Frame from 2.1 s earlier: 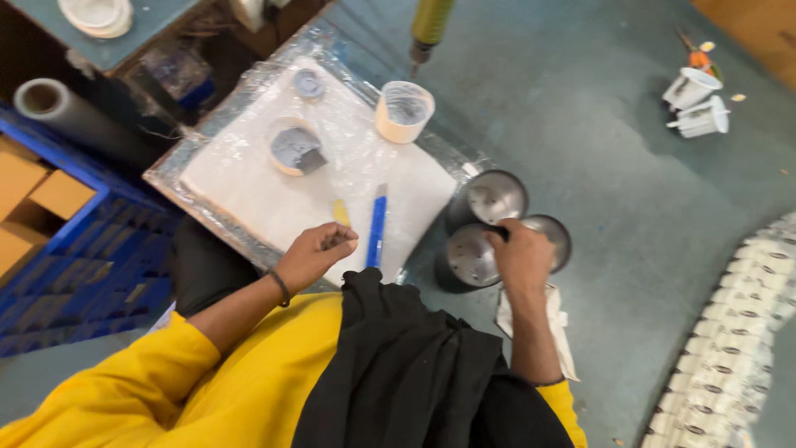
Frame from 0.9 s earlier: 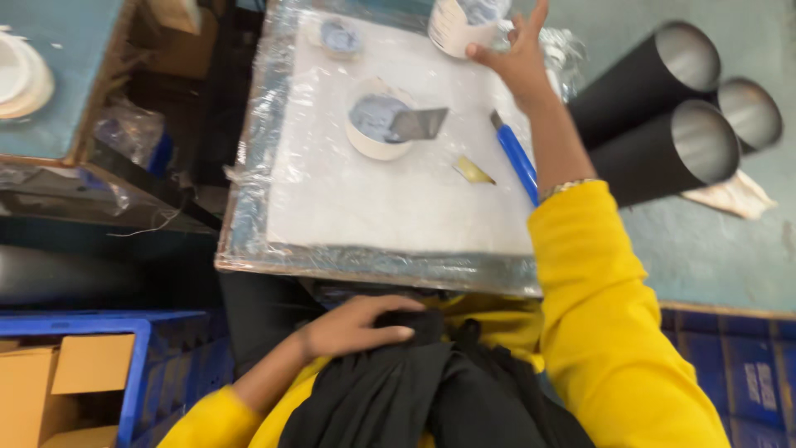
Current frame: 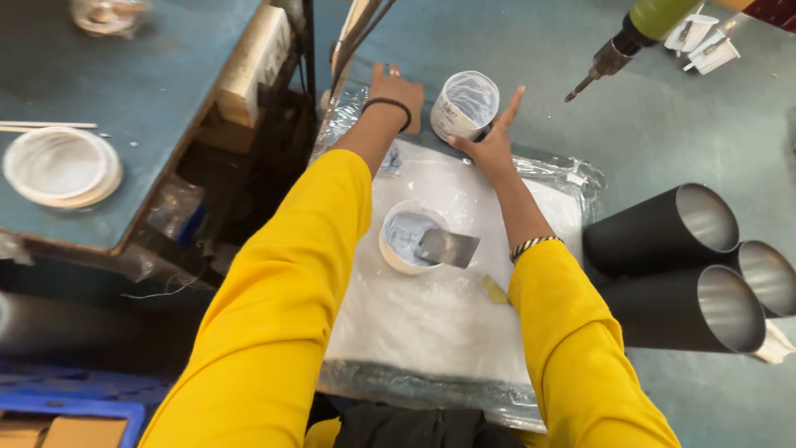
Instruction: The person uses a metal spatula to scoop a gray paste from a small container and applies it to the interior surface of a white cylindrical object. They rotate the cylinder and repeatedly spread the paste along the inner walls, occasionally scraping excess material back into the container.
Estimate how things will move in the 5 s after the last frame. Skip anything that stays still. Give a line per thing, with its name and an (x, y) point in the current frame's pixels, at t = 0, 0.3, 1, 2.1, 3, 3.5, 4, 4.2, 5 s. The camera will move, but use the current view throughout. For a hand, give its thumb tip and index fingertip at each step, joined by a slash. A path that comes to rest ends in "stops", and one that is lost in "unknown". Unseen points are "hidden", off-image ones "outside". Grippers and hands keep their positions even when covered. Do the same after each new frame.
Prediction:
white cylindrical tub with handwritten label: (464, 107) (451, 60) (347, 240) (405, 305) (417, 307) (411, 305) (400, 308) (411, 310) (432, 345)
flat metal spatula: (448, 248) (448, 248) (431, 248) (440, 286) (456, 276) (458, 292) (453, 317) (457, 298) (475, 328)
left hand: (405, 120)/(410, 97) (446, 107)/(452, 21) (288, 225)/(351, 216) (374, 265)/(418, 277) (397, 303)/(410, 247) (401, 339)/(387, 239) (393, 354)/(368, 246) (399, 336)/(395, 245) (427, 419)/(401, 299)
right hand: (449, 138)/(526, 88) (447, 90)/(510, 49) (461, 254)/(450, 237) (488, 297)/(465, 286) (502, 291)/(467, 273) (494, 300)/(469, 277) (481, 333)/(460, 300) (488, 316)/(460, 282) (514, 341)/(488, 309)

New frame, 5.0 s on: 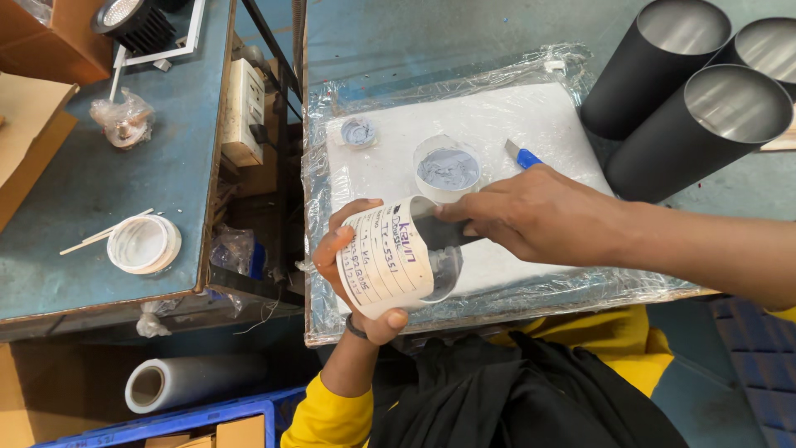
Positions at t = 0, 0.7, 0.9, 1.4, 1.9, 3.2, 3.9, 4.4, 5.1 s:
white cylindrical tub with handwritten label: (398, 256) (404, 269) (406, 269) (393, 258) (403, 265) (408, 277) (407, 277) (344, 219) (346, 230)
flat metal spatula: (444, 231) (461, 252) (465, 253) (456, 227) (423, 232) (435, 250) (442, 257) (405, 182) (389, 114)
left hand: (402, 310)/(342, 228) (431, 327)/(360, 266) (435, 328)/(367, 271) (404, 317)/(334, 248) (324, 279)/(364, 227) (391, 301)/(379, 231) (401, 314)/(375, 237) (317, 227)/(333, 199) (345, 249)/(321, 215)
right hand: (480, 226)/(443, 209) (480, 261)/(445, 233) (478, 265)/(446, 233) (481, 237)/(456, 209) (436, 236)/(422, 216) (476, 251)/(433, 236) (456, 264)/(443, 249) (421, 186)/(428, 168) (405, 113)/(406, 109)

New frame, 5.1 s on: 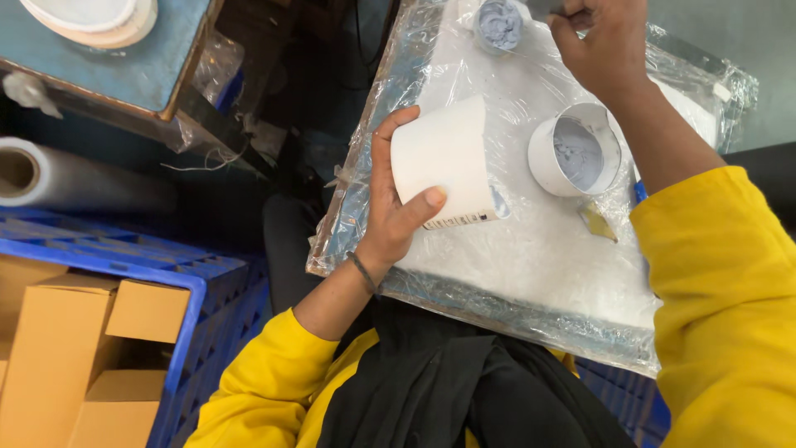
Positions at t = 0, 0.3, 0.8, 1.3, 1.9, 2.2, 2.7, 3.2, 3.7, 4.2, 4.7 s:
white cylindrical tub with handwritten label: (445, 164) (451, 163) (454, 165) (456, 163) (457, 164) (459, 165) (440, 153) (404, 154) (403, 161) (417, 170) (428, 182)
flat metal spatula: (545, 9) (535, 12) (519, 21) (534, 20) (542, 23) (545, 26) (629, 29) outside outside outside outside
left hand: (440, 196)/(412, 112) (448, 195)/(418, 110) (453, 198)/(424, 112) (454, 198)/(425, 109) (457, 197)/(425, 109) (457, 198)/(428, 111) (434, 179)/(418, 90) (346, 157)/(411, 128) (345, 143)/(395, 106) (373, 151)/(407, 110) (389, 154)/(417, 117)
right hand: (563, 23)/(572, 21) (553, 25)/(555, 23) (555, 30)/(551, 28) (565, 33)/(566, 33) (575, 38)/(566, 34) (578, 46)/(569, 40) (619, 15)/(616, 11) (572, 7)/outside (573, 2)/outside (529, 5)/outside outside

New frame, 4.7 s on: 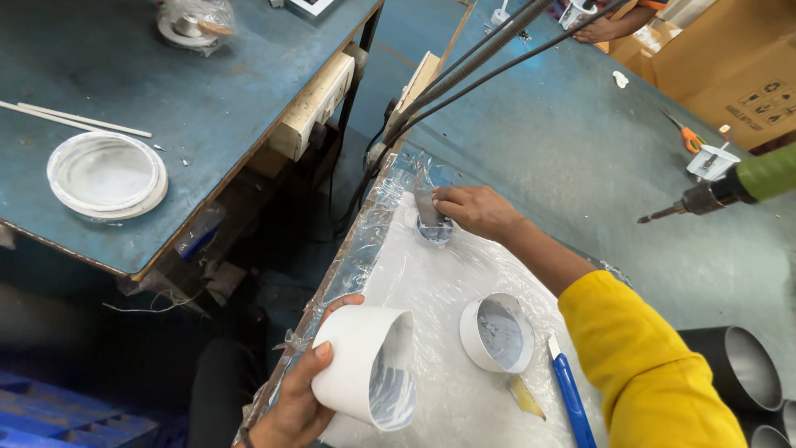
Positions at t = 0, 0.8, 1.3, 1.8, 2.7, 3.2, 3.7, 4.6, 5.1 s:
white cylindrical tub with handwritten label: (364, 366) (363, 367) (357, 366) (338, 337) (395, 415) (401, 408) (414, 409) stops
flat metal spatula: (428, 207) (428, 198) (437, 192) (480, 208) (494, 388) (483, 419) (466, 416) (469, 415) (464, 398)
left hand: (330, 343)/(359, 301) (332, 343)/(354, 301) (322, 339)/(353, 299) (291, 332)/(343, 299) (378, 402)/(398, 348) (388, 389)/(404, 349) (387, 377)/(416, 365) (391, 390)/(411, 342) (395, 390)/(416, 346)
right hand: (449, 208)/(441, 204) (446, 202)/(443, 202) (454, 198)/(453, 197) (493, 223)/(487, 212) (525, 407)/(514, 372) (508, 437)/(504, 408) (489, 446)/(488, 418) (497, 435)/(481, 400) (488, 404)/(474, 374)

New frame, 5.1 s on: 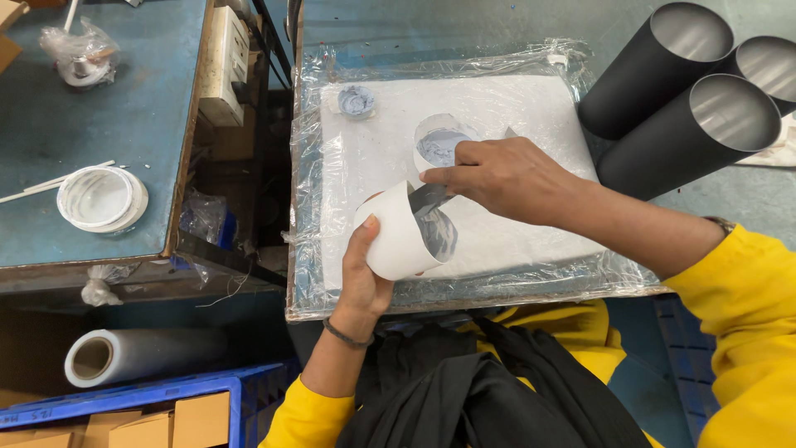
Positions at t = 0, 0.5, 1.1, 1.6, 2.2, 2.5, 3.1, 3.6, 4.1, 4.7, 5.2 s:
white cylindrical tub with handwritten label: (403, 233) (397, 236) (386, 235) (398, 226) (404, 227) (401, 227) (395, 233) (390, 235) (408, 228) stops
flat metal spatula: (429, 198) (433, 204) (427, 208) (416, 197) (409, 198) (407, 199) (410, 203) (427, 222) (419, 192) stops
left hand: (370, 220)/(391, 193) (375, 239)/(373, 195) (370, 250)/(351, 193) (360, 223)/(378, 187) (364, 223)/(383, 186) (362, 229)/(376, 185) (374, 255)/(355, 189) (389, 272)/(344, 196) (378, 244)/(372, 179) stops
right hand: (451, 192)/(425, 176) (473, 191)/(429, 184) (459, 205)/(428, 184) (456, 184)/(422, 185) (440, 201)/(403, 183) (448, 200)/(406, 183) (466, 203)/(413, 193) (457, 224)/(422, 201) (465, 195)/(421, 182) (473, 177)/(425, 171) (473, 183)/(425, 176)

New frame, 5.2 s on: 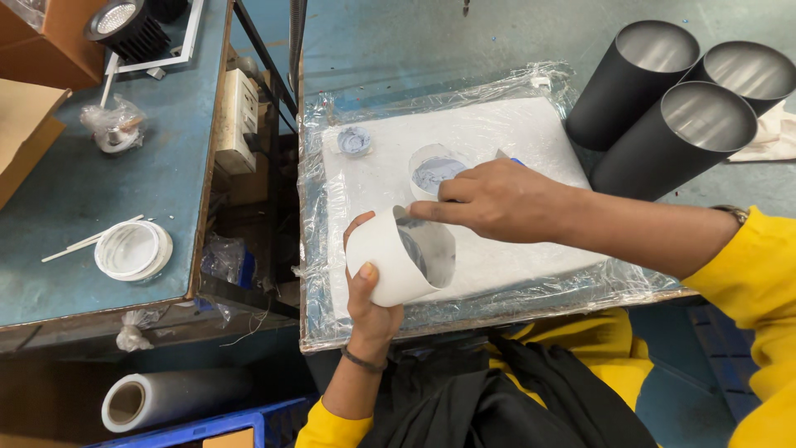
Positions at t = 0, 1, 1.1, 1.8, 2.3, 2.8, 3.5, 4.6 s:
white cylindrical tub with handwritten label: (398, 255) (394, 278) (399, 272) (435, 284) (406, 280) (416, 277) (416, 276) (411, 301)
flat metal spatula: (409, 220) (412, 241) (412, 236) (484, 215) (432, 263) (418, 238) (418, 238) (437, 283)
left hand: (369, 268)/(370, 213) (364, 307)/(354, 241) (349, 293)/(361, 231) (373, 298)/(408, 242) (376, 285)/(389, 242) (376, 270)/(402, 238) (391, 285)/(392, 231) (418, 368)/(357, 272)
right hand: (458, 207)/(411, 205) (456, 252)/(430, 226) (452, 244)/(429, 220) (493, 235)/(503, 207) (475, 267)/(451, 246) (444, 247)/(410, 236) (453, 251)/(422, 233) (465, 292)/(432, 271)

